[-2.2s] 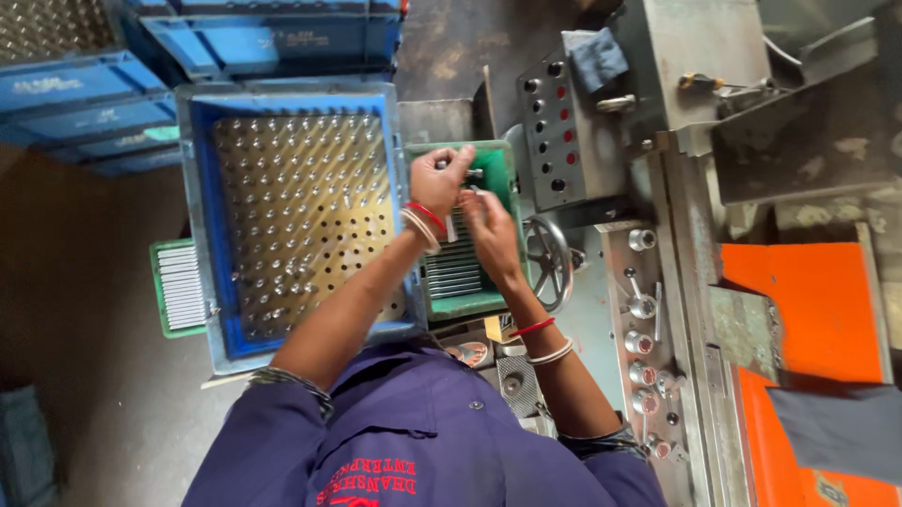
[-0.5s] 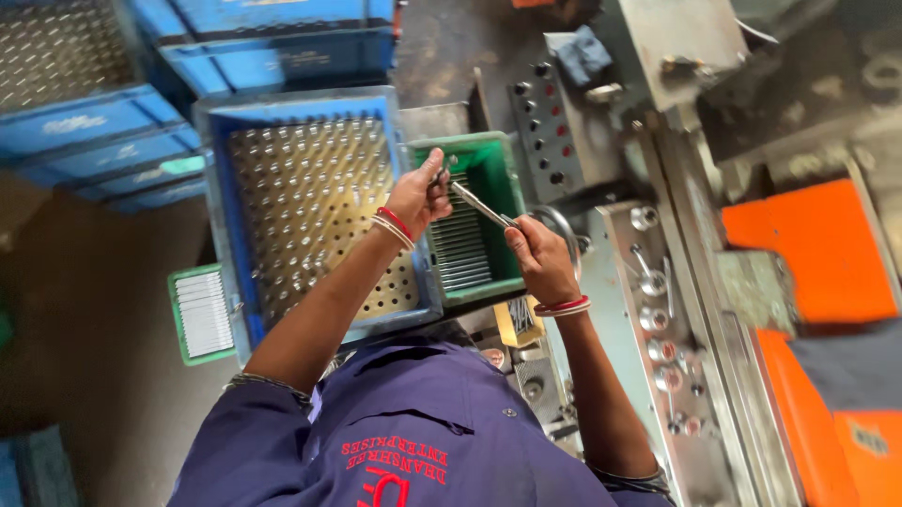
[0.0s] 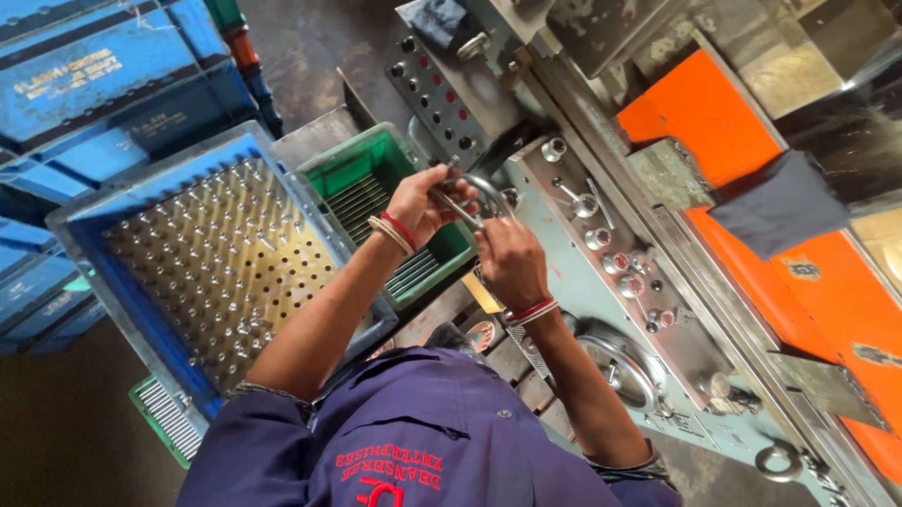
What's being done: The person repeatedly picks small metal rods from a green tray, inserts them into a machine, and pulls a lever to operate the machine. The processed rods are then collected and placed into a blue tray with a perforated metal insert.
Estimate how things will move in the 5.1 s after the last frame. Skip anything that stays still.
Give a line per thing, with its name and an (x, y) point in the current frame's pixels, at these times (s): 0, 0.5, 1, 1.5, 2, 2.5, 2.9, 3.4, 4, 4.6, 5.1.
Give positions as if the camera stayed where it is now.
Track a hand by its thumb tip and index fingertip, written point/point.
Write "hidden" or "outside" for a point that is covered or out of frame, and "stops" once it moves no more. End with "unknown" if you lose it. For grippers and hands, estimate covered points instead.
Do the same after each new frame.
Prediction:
small steel rod: (458, 210) (451, 199) (462, 215) (479, 207) (361, 263) (579, 140) (878, 92) hidden hidden hidden hidden
metal driving dog clamp: (445, 177) (444, 186) (457, 198) (470, 185) (360, 231) (611, 90) outside hidden hidden hidden hidden
hex key: hidden (470, 230) (504, 202) (503, 214) hidden hidden hidden hidden hidden hidden hidden
left hand: (440, 165)/(455, 174) (469, 180)/(459, 177) (473, 192)/(472, 211) (497, 174)/(490, 197) (369, 206)/(369, 206) (625, 94)/(627, 99) outside (891, 147)/(885, 139) (849, 201)/(845, 193) (852, 192)/(845, 181) outside/(899, 167)
right hand: (477, 235)/(485, 231) (472, 236)/(475, 244) (485, 241)/(488, 226) (510, 236)/(514, 274) (550, 419)/(558, 434) (738, 443)/(744, 444) outside outside outside outside outside

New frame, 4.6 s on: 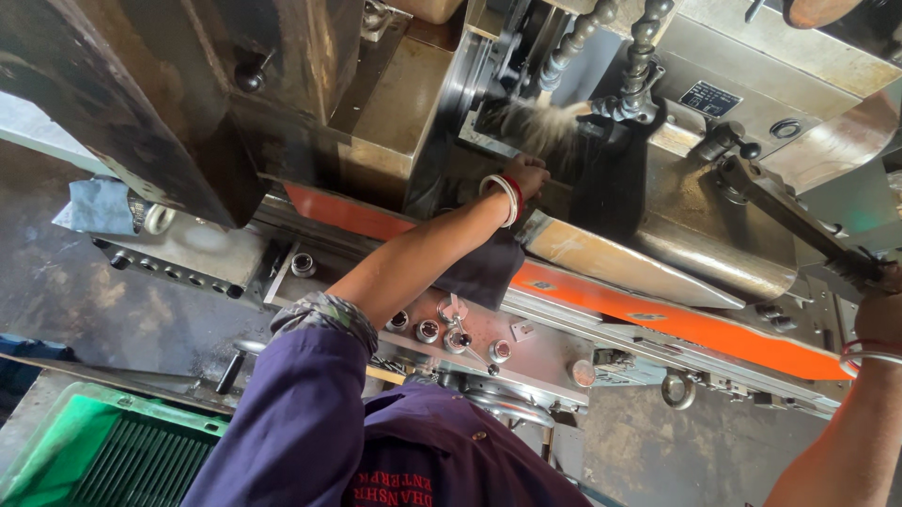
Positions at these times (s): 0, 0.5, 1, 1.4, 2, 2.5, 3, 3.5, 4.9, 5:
small steel rod: hidden hidden (566, 161) (553, 165) (552, 162) (551, 159) (550, 160) (546, 119) (560, 110) (553, 108)
small steel rod: hidden hidden (567, 117) (567, 117) (567, 117) (562, 114) (559, 111) (563, 148) (538, 118) (536, 126)
metal driving dog clamp: hidden hidden hidden hidden hidden hidden hidden (524, 108) (519, 90) (520, 92)
metal driving dog clamp: hidden hidden hidden (521, 100) (521, 100) (523, 96) (517, 101) (512, 125) (501, 117) (500, 117)
left hand: (554, 169)/(548, 158) (572, 119)/(573, 130) (568, 88)/(567, 99) (555, 84)/(560, 99) (548, 81)/(556, 104) (532, 82)/(554, 93) (530, 71)/(533, 82) (545, 94)/(555, 101) (518, 86)/(519, 86) (524, 90)/(528, 90)
right hand: (888, 256)/(877, 260) (896, 268)/(884, 278) (898, 285)/(890, 321) (901, 296)/(891, 322) outside/(891, 318) outside/(895, 317) outside/(894, 313) (883, 288)/(879, 316) (876, 291)/outside (878, 305)/outside

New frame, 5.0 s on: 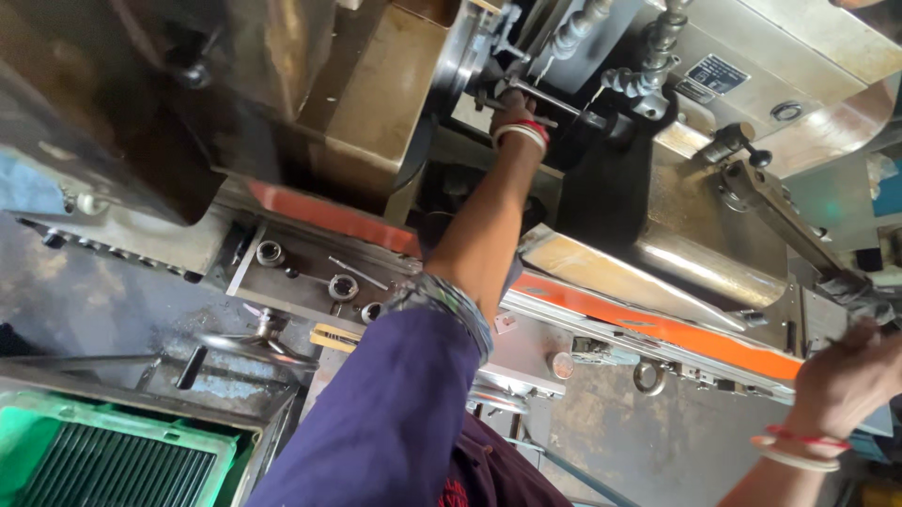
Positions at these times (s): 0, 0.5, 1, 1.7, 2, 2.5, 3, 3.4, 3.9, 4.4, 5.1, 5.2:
small steel rod: (530, 117) (392, 145) (21, 397) outside outside outside hidden hidden hidden hidden hidden hidden
metal driving dog clamp: (489, 101) (423, 117) (83, 357) (44, 467) outside outside outside outside (43, 492) outside outside outside
left hand: (517, 72)/(521, 71) (428, 162)/(408, 123) (62, 340)/(83, 356) (13, 456)/(32, 481) outside outside outside outside (4, 502)/(31, 492) outside outside outside
right hand: (862, 335)/(890, 331) (356, 328)/(348, 288) (222, 348)/(226, 330) outside/(41, 494) outside outside/(21, 504) outside outside outside outside outside outside

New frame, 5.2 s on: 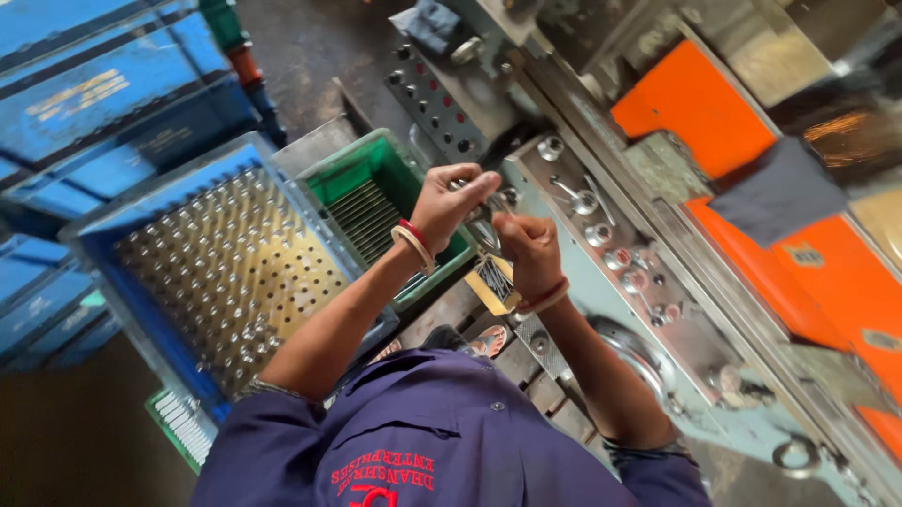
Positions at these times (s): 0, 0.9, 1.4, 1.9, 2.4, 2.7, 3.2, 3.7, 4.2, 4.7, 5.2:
small steel rod: (475, 214) (410, 251) (481, 132) (847, 62) hidden hidden hidden hidden hidden (848, 173) (847, 172)
metal driving dog clamp: (461, 186) (406, 219) (486, 80) outside hidden hidden hidden hidden hidden hidden hidden
left hand: (482, 169)/(477, 190) (412, 203)/(414, 199) (505, 77)/(506, 77) outside (900, 134)/(891, 132) (862, 172)/(856, 170) (851, 181)/(849, 181) (883, 150)/(877, 167) (889, 127)/(886, 143) outside outside/(897, 108)
right hand: (501, 226)/(514, 260) (562, 366)/(560, 391) (767, 407)/(776, 405) outside outside outside outside outside outside outside outside

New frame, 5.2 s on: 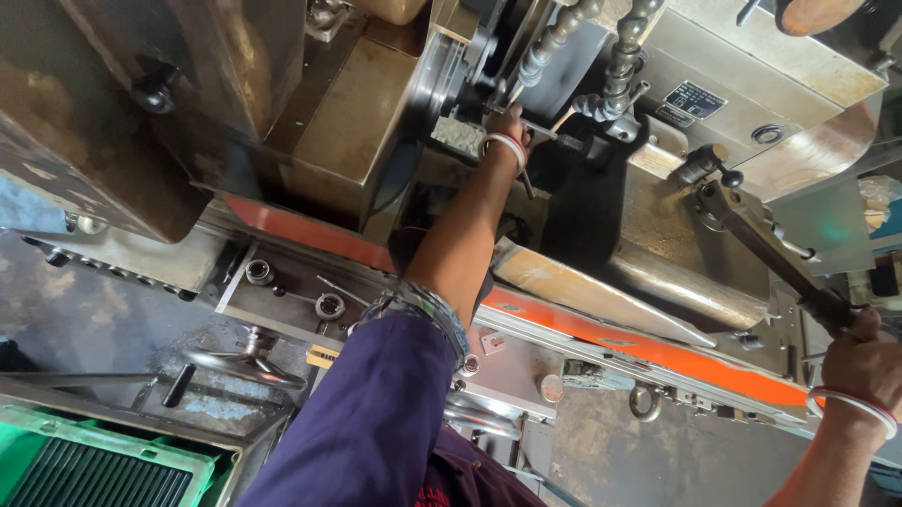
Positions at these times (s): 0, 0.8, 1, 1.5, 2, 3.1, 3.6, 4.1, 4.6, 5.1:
small steel rod: (540, 130) (535, 126) (530, 125) (530, 172) (512, 133) (486, 155) (210, 309) outside outside outside
small steel rod: (526, 177) (522, 178) (525, 180) (523, 153) (522, 125) hidden hidden hidden hidden hidden
metal driving dog clamp: (496, 104) (491, 107) (489, 103) (484, 153) (467, 128) (484, 144) (50, 346) outside outside outside
hex key: hidden (817, 358) (820, 356) (827, 350) (826, 353) hidden hidden outside outside hidden
left hand: (523, 88)/(527, 104) (506, 85)/(525, 101) (501, 84)/(508, 96) (512, 127)/(518, 130) (490, 95)/(494, 98) (510, 171)/(501, 161) (66, 327)/(73, 330) outside outside outside
right hand: (868, 326)/(855, 353) (871, 327)/(863, 345) (855, 337)/(850, 363) (845, 305)/(855, 329) (854, 307)/(863, 320) (365, 379)/(358, 350) (240, 362)/(245, 319) (8, 424)/(24, 453) outside outside

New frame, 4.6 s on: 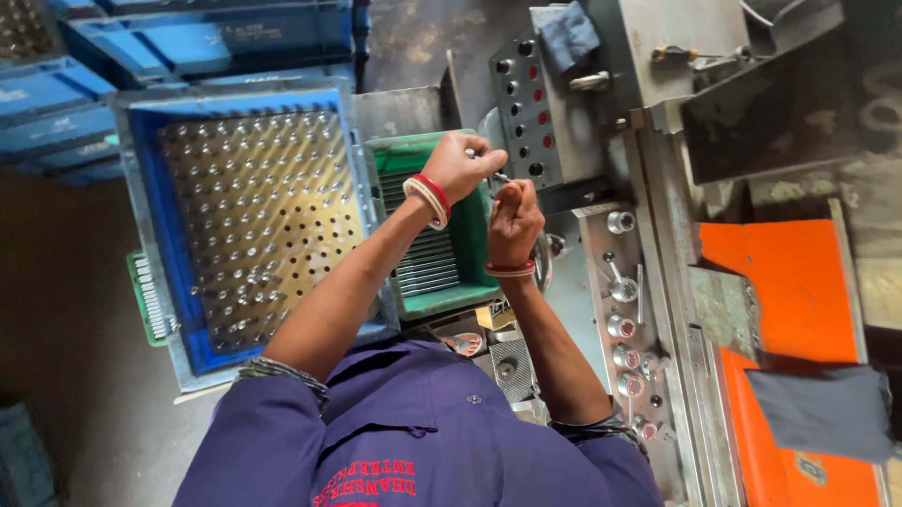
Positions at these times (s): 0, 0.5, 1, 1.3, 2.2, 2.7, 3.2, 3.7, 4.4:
small steel rod: (471, 154) (401, 184) (357, 194) (334, 198) hidden hidden hidden hidden hidden
small steel rod: hidden hidden hidden (424, 196) (442, 220) (426, 221) (483, 260) (494, 268) (493, 304)
metal driving dog clamp: (488, 166) (411, 153) (359, 181) (334, 196) (335, 188) (401, 192) (488, 220) (487, 253) (490, 284)
hex key: (507, 183) hidden hidden hidden hidden hidden hidden (519, 300) (502, 330)
left hand: (500, 157)/(483, 172) (412, 127)/(412, 151) (343, 206)/(329, 206) (343, 197)/(328, 205) (347, 182)/(330, 192) (405, 165)/(397, 200) (487, 205)/(501, 217) (520, 258)/(507, 267) (523, 294)/(512, 300)
right hand: (507, 187)/(503, 198) (415, 203)/(417, 196) (413, 180)/(411, 180) (418, 195)/(413, 186) (431, 227)/(434, 218) (448, 249)/(451, 253) (484, 291)/(500, 291) (520, 317)/(523, 308) (484, 338)/(503, 360)

